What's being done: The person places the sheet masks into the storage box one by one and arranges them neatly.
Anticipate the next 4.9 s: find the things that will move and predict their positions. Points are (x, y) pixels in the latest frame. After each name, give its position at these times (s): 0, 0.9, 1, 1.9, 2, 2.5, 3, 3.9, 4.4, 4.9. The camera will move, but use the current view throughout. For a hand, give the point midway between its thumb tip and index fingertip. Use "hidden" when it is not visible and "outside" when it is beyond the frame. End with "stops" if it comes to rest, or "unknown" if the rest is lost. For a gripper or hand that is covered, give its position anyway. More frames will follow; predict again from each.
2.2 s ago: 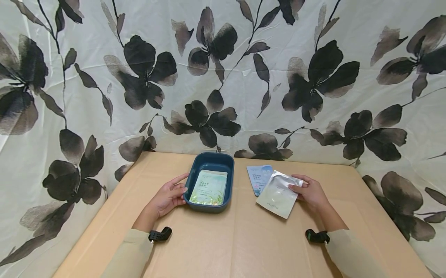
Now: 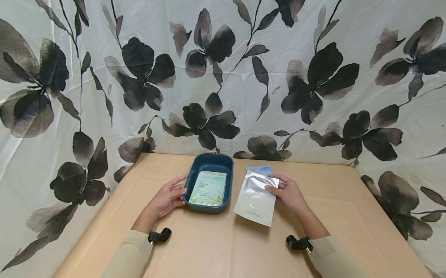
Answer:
silver-white sheet mask packet: (256, 198) (245, 202) (243, 201) (230, 194) (229, 194) (224, 189) (218, 186) (212, 186) (210, 189) (209, 190)
right hand: (266, 182) (253, 183) (251, 183) (239, 176) (238, 175) (234, 171) (227, 169) (218, 167) (216, 172) (217, 172)

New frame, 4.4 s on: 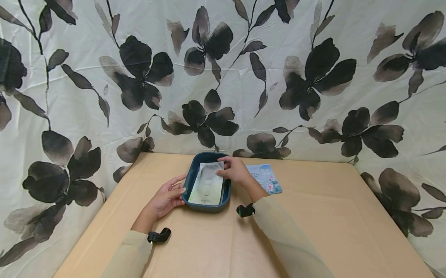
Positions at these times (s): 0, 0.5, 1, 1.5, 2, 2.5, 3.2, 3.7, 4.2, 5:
right hand: (215, 167) (216, 168) (219, 168) (226, 167) (237, 167) (247, 166) (260, 162) (265, 164) stops

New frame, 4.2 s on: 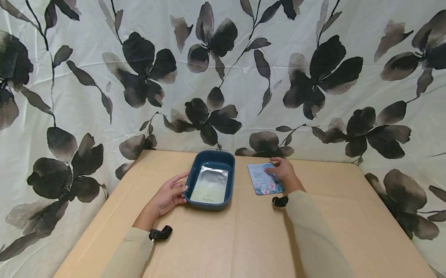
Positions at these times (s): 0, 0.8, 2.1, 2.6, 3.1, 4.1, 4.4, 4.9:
blue floral sheet mask packet: (265, 178) (269, 178) (268, 181) (268, 179) (265, 183) (264, 191) stops
right hand: (267, 165) (266, 165) (268, 171) (268, 171) (268, 174) (271, 177) stops

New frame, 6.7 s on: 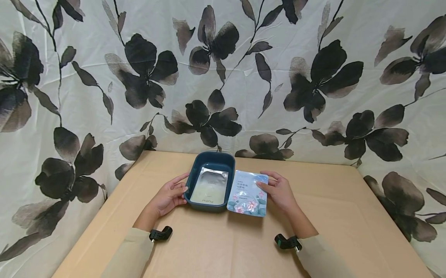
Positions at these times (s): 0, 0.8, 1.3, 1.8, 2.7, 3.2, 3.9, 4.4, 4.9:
blue floral sheet mask packet: (249, 193) (236, 188) (229, 186) (224, 185) (217, 183) (212, 183) (210, 185) stops
right hand: (258, 179) (246, 173) (239, 171) (234, 170) (227, 167) (221, 167) (218, 170) stops

